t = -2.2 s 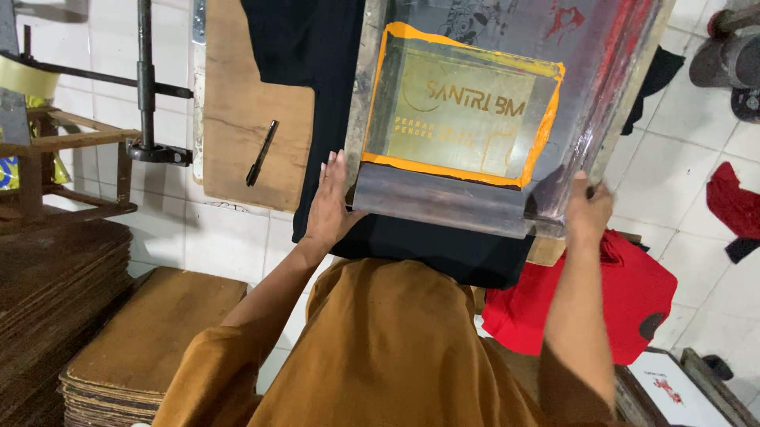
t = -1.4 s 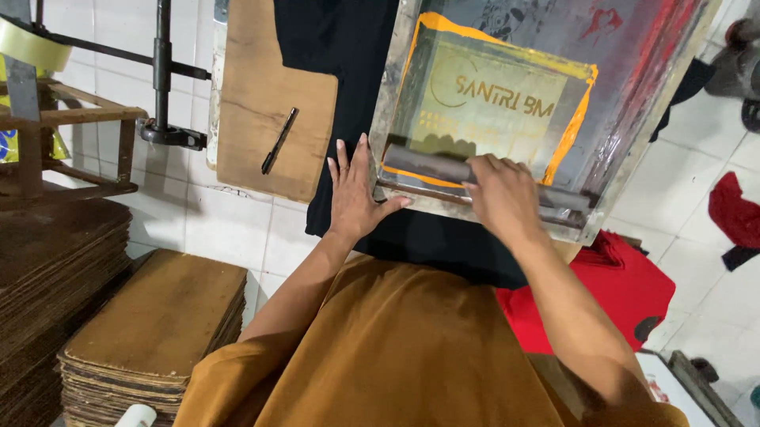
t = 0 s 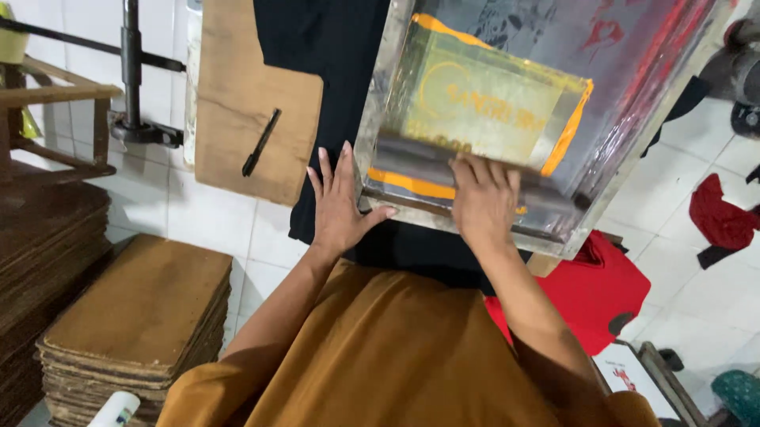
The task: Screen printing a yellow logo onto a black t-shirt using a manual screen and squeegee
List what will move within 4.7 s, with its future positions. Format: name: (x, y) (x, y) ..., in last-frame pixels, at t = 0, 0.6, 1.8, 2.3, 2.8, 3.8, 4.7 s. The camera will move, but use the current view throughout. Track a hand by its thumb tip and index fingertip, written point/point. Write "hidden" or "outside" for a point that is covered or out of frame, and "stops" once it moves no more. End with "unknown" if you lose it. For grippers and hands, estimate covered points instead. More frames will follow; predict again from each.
screen printing frame: (528, 101) (525, 106) (620, 174) (702, 385) (724, 367) (589, 166) (526, 79)
squeegee: (475, 170) (472, 177) (443, 213) stops
left hand: (396, 212)/(348, 146) (395, 215)/(349, 145) (404, 279)/(382, 213) (458, 356)/(482, 292) (513, 412)/(543, 362) (402, 270)/(378, 195) (385, 224)/(347, 153)
right hand: (463, 175)/(459, 154) (454, 183)/(449, 168) (617, 299)/(602, 314) unknown

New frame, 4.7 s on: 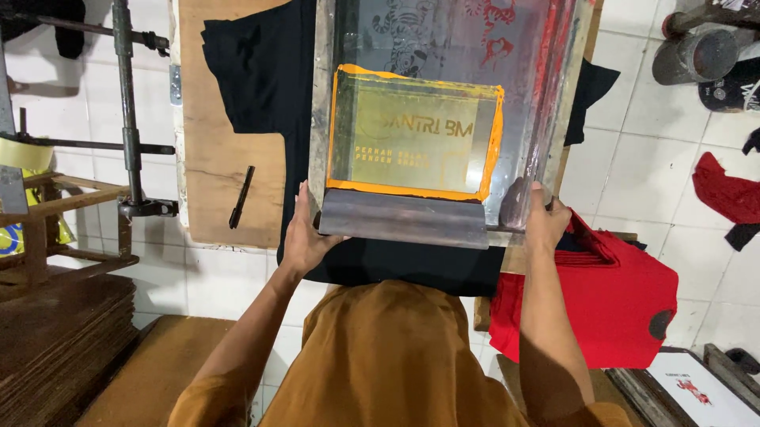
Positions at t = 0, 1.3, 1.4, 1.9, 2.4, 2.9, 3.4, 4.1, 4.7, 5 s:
screen printing frame: (442, 89) (444, 94) (445, 93) (434, 117) (437, 116) (435, 113) (430, 94) (441, 66) (436, 78) (435, 94)
squeegee: (404, 218) (404, 218) (404, 218) (404, 218) (404, 218) (427, 182) (422, 133) (431, 86) (426, 97) (409, 185)
right hand: (533, 188)/(531, 210) (537, 183)/(544, 216) (538, 183)/(536, 207) (532, 188)/(527, 204) (528, 183)/(564, 176) (408, 193)/(407, 174) (413, 141)/(413, 127) (422, 98)/(410, 78) (419, 111)/(407, 93) (403, 193)/(391, 178)

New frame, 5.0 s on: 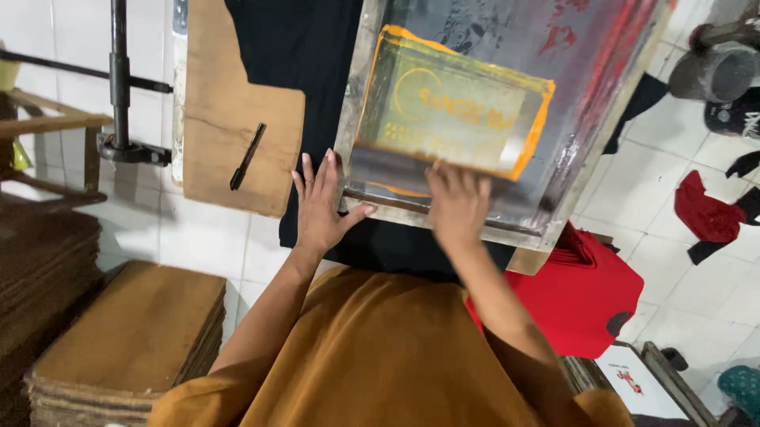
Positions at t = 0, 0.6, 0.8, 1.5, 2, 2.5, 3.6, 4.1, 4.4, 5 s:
screen printing frame: (493, 89) (494, 66) (499, 72) (644, 192) (689, 393) (704, 321) (476, 57) (478, 55) stops
squeegee: (442, 180) (409, 195) stops
left hand: (373, 211)/(332, 152) (364, 217)/(332, 152) (363, 216)/(330, 154) (407, 288)/(396, 233) (440, 362)/(459, 304) (465, 355)/(492, 305) (345, 205)/(310, 142) stops
right hand: (437, 189)/(428, 172) (561, 187)/(556, 200) (558, 187)/(549, 211) (619, 346)/(600, 354) unknown

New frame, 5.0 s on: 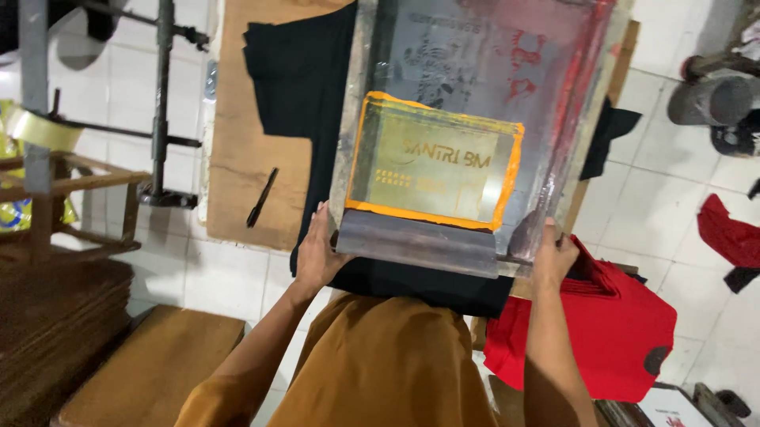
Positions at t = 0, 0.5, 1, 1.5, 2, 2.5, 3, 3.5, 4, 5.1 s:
screen printing frame: (471, 113) (472, 114) (472, 115) (465, 134) (464, 136) (466, 129) (468, 121) (471, 108) (466, 124) (469, 119)
squeegee: (417, 243) (417, 243) (417, 243) (417, 243) (417, 243) (440, 213) (450, 193) (449, 156) (458, 175) (415, 234)
left hand: (357, 253)/(327, 201) (356, 249)/(327, 198) (356, 248)/(326, 198) (356, 248)/(327, 200) (357, 247)/(328, 196) (373, 242)/(331, 190) (372, 240)/(331, 188) (370, 238)/(328, 188) (370, 239)/(328, 188) (366, 254)/(327, 188)
right hand: (549, 225)/(544, 234) (553, 221)/(544, 242) (552, 220)/(544, 238) (553, 219)/(547, 243) (546, 219)/(566, 225) (419, 227)/(417, 206) (428, 199)/(429, 189) (432, 151)/(431, 142) (432, 179)/(425, 161) (438, 244)/(457, 221)

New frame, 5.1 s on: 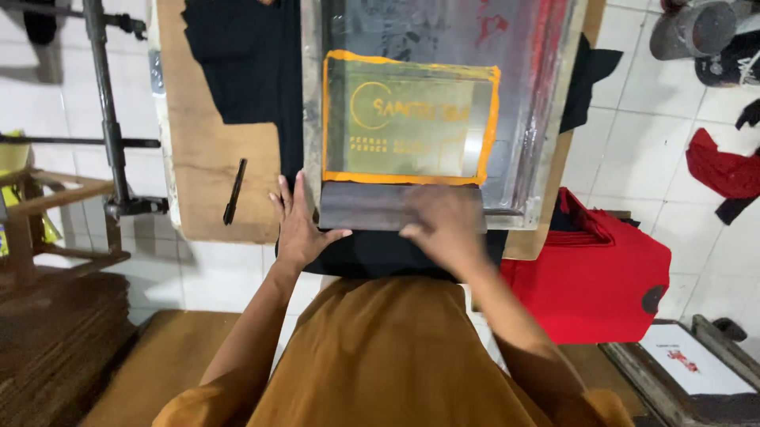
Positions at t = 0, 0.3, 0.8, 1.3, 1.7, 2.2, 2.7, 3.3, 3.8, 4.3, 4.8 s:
screen printing frame: (437, 77) (434, 75) (499, 81) (639, 232) (691, 261) (695, 258) (638, 217) (425, 81) (431, 80) (436, 70) (437, 67)
left hand: (349, 235)/(298, 172) (343, 229)/(301, 172) (347, 247)/(312, 199) (429, 331)/(428, 272) (476, 349)/(489, 288) (478, 353)/(493, 291) (414, 313)/(404, 250) (336, 231)/(292, 177) (337, 227)/(295, 175) (333, 217)/(294, 166) (333, 217)/(293, 163)
right hand: (421, 215)/(438, 188) (526, 164)/(531, 176) (557, 207)/(565, 209) (621, 384)/(636, 382) outside/(652, 414) (641, 421)/(688, 414) (637, 377)/(621, 399) (529, 176)/(520, 196) (529, 176)/(522, 199) (533, 163)/(527, 189) (531, 163)/(528, 183)

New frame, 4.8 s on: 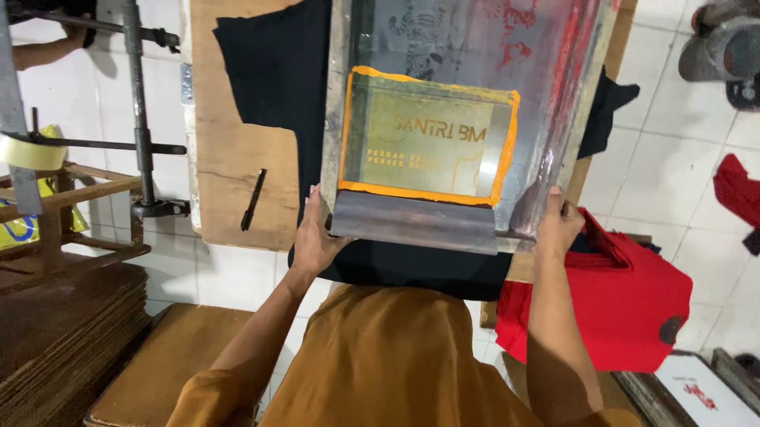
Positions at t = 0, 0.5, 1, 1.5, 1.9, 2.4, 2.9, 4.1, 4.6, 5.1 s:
screen printing frame: (463, 89) (474, 77) (470, 79) (454, 102) (458, 105) (449, 111) (449, 111) (449, 111) (449, 111) (455, 78)
black t-shirt: (309, 125) (309, 125) (309, 125) (309, 125) (309, 125) (397, 264) (404, 255) (401, 286) (407, 280) (401, 275)
left hand: (352, 236)/(316, 182) (350, 239)/(314, 185) (349, 237)/(313, 185) (352, 234)/(316, 182) (349, 238)/(308, 188) (309, 257)/(312, 264) (307, 257)/(308, 257) (293, 307)/(298, 313) (293, 305)/(295, 311) (339, 257)/(311, 211)
right hand: (555, 191)/(551, 210) (548, 192)/(544, 203) (550, 191)/(545, 203) (551, 191)/(541, 209) (548, 206)/(555, 207) (490, 284)/(499, 284) (488, 276)/(492, 269) (477, 326)/(479, 314) (472, 335)/(476, 321) (533, 235)/(553, 231)

